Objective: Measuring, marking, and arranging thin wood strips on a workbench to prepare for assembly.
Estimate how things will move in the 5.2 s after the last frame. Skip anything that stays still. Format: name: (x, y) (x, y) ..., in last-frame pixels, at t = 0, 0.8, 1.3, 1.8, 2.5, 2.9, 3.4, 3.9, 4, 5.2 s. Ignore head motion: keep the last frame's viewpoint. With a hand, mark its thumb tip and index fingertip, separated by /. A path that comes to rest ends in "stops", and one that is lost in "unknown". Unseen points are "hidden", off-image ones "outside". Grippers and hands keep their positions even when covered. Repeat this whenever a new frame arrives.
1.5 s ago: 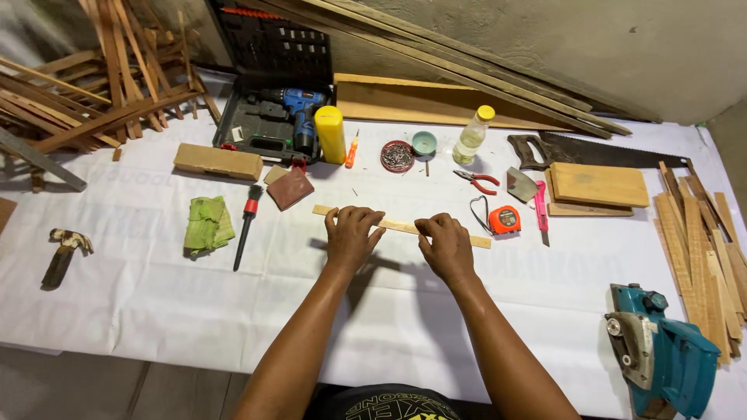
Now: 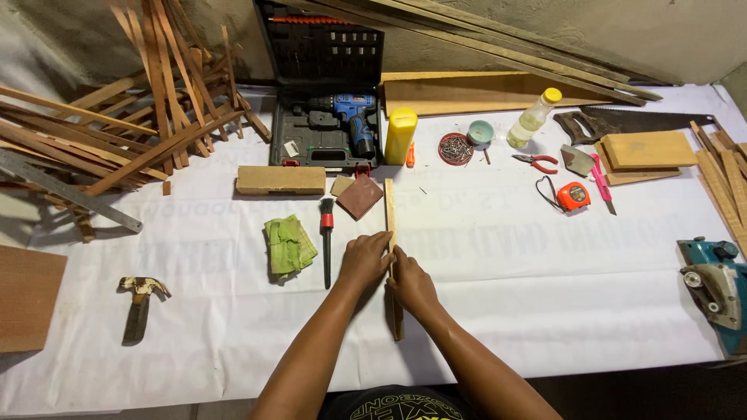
left hand: (391, 258)/(390, 232) (417, 247)/(415, 229) (514, 237)/(512, 220) (578, 226)/(583, 209) (734, 222)/(737, 206) outside (745, 228)/(726, 213) (743, 229)/(720, 204) (727, 226)/(710, 206) outside/(738, 195)
right hand: (389, 280)/(397, 245) (422, 264)/(432, 235) (524, 248)/(527, 223) (588, 232)/(596, 209) (744, 228)/outside outside outside outside outside outside/(741, 213)

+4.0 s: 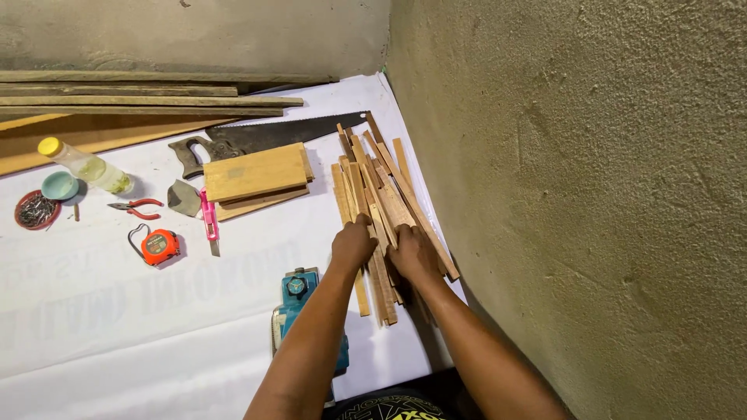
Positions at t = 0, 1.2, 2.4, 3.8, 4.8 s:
thin pale wood strip: hidden hidden hidden (387, 198) (374, 210)
tan wood slat: (399, 216) (398, 234) hidden hidden hidden
left hand: (376, 242)/(366, 222) (386, 211)/(387, 207) (374, 238)/(366, 221) (385, 204)/(384, 204) (372, 237)/(355, 218)
right hand: (390, 246)/(399, 229) (395, 219)/(390, 226) (416, 240)/(425, 218) (397, 216)/(391, 213) (387, 241)/(388, 233)

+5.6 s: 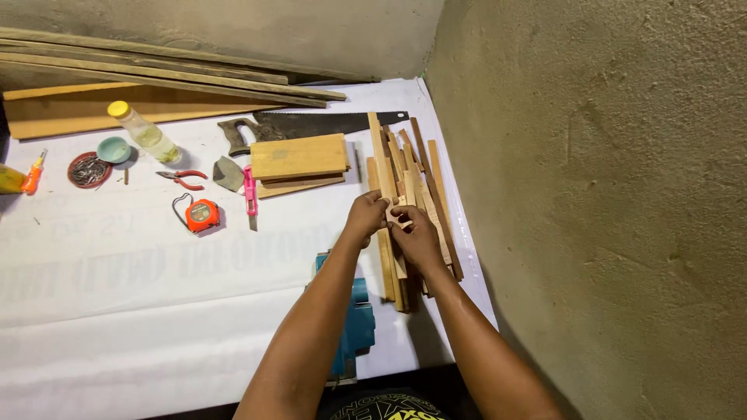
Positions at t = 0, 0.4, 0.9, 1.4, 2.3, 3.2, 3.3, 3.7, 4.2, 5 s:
thin pale wood strip: (386, 192) (327, 197) (267, 247) (160, 254) (36, 300) outside outside outside outside outside
left hand: (387, 201)/(391, 197) (350, 210)/(345, 206) (276, 238)/(275, 222) (188, 231)/(186, 215) (93, 277)/(93, 257) (47, 291)/(49, 272) (46, 294)/(48, 274) (28, 297)/(28, 280) outside outside
right hand: (391, 223)/(395, 211) (355, 232)/(360, 213) (316, 257)/(316, 239) (203, 279)/(218, 255) (77, 297)/(94, 268) (55, 299)/(74, 276) (51, 300)/(68, 277) (32, 302)/(52, 273) outside/(8, 250) (3, 241)/(37, 220)

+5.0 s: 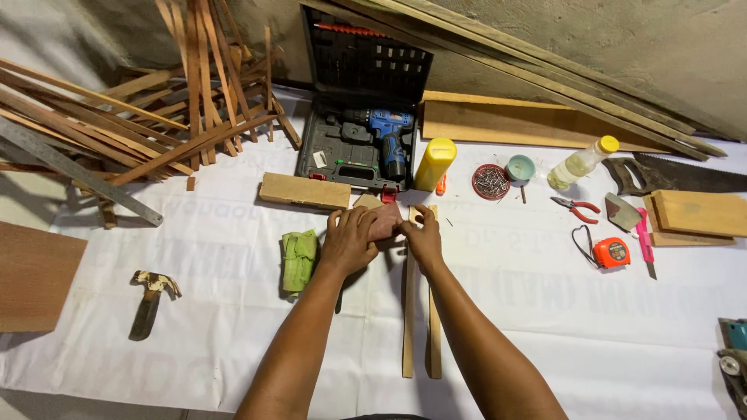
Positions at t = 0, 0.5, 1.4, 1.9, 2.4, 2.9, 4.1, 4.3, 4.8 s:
reddish sandpaper pad: (383, 220) (313, 215) (269, 222) stops
green cloth: (299, 260) (299, 260) (289, 268) (252, 277) (186, 359) (179, 361) stops
black and red brush: (340, 297) (340, 297) (340, 297) (340, 297) (340, 297) (340, 297) (355, 238) (383, 233) (461, 204)
left hand: (371, 247)/(373, 213) (302, 222)/(284, 200) (296, 257)/(283, 250) (257, 262)/(240, 259) (194, 340)/(163, 341) (228, 309)/(199, 297) (347, 252)/(347, 243) (376, 251)/(376, 227) (457, 255)/(456, 208)
right hand: (400, 221)/(416, 206) (335, 215)/(335, 218) (312, 249)/(311, 233) (266, 270)/(269, 242) (212, 336)/(199, 307) (261, 300)/(250, 284) (360, 248)/(368, 225) (384, 243)/(395, 220) (459, 214)/(465, 201)

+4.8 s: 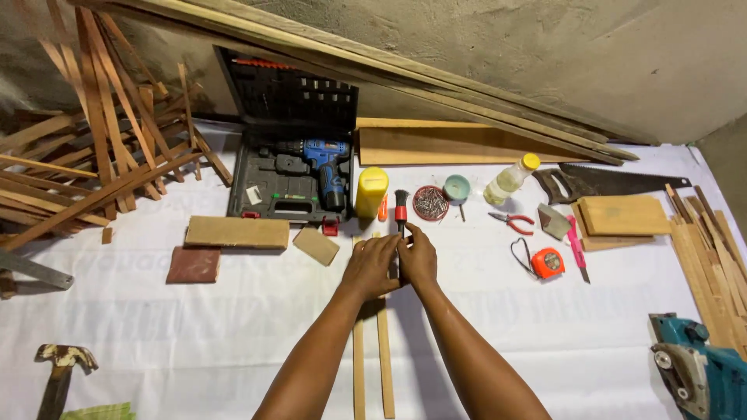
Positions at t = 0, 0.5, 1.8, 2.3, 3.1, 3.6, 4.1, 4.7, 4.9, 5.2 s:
black and red brush: (402, 231) (403, 212) (411, 202) stops
brown plywood board: outside outside outside outside outside outside (170, 322) (289, 265) (313, 268) (348, 272)
left hand: (402, 283)/(397, 235) (407, 259)/(401, 223) (95, 341)/(54, 315) outside outside outside (114, 296)/(105, 278) (196, 307)/(192, 293) (206, 278)/(214, 267) (245, 258)/(255, 254)
right hand: (402, 239)/(408, 224) (403, 224)/(409, 209) (78, 331)/(78, 313) outside outside (40, 276)/(41, 275) (234, 267)/(228, 255) (350, 256)/(343, 240) (437, 243)/(410, 224) (452, 245)/(451, 233)

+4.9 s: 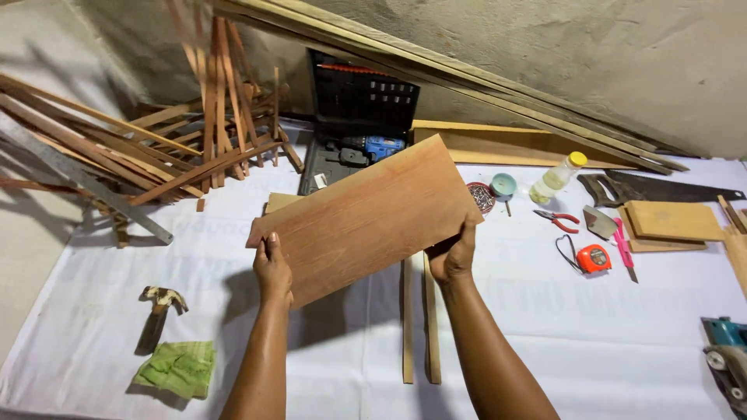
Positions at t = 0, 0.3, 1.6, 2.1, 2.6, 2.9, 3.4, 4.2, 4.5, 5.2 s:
thin pale wood strip: (407, 306) (407, 306) (407, 306) (407, 306) (407, 306) (407, 306) (398, 292) (402, 295) (374, 298) (337, 295)
brown plywood board: (364, 222) (392, 233) (546, 301) stops
left hand: (273, 233)/(277, 229) (304, 222)/(309, 223) (459, 277)/(441, 270) (462, 278)/(443, 267) (440, 272)/(424, 258) (403, 277)/(387, 260) (392, 281)/(390, 267) (392, 288)/(383, 276) (366, 297)/(353, 287) (326, 298)/(322, 286)
right hand: (471, 212)/(447, 199) (484, 221)/(484, 213) (612, 306)/(611, 306) (609, 307)/(610, 306) (530, 276)/(534, 262) (431, 276)/(430, 262) (397, 275)/(398, 266) (403, 290)/(392, 276) (376, 298)/(363, 286) (331, 291)/(326, 282)

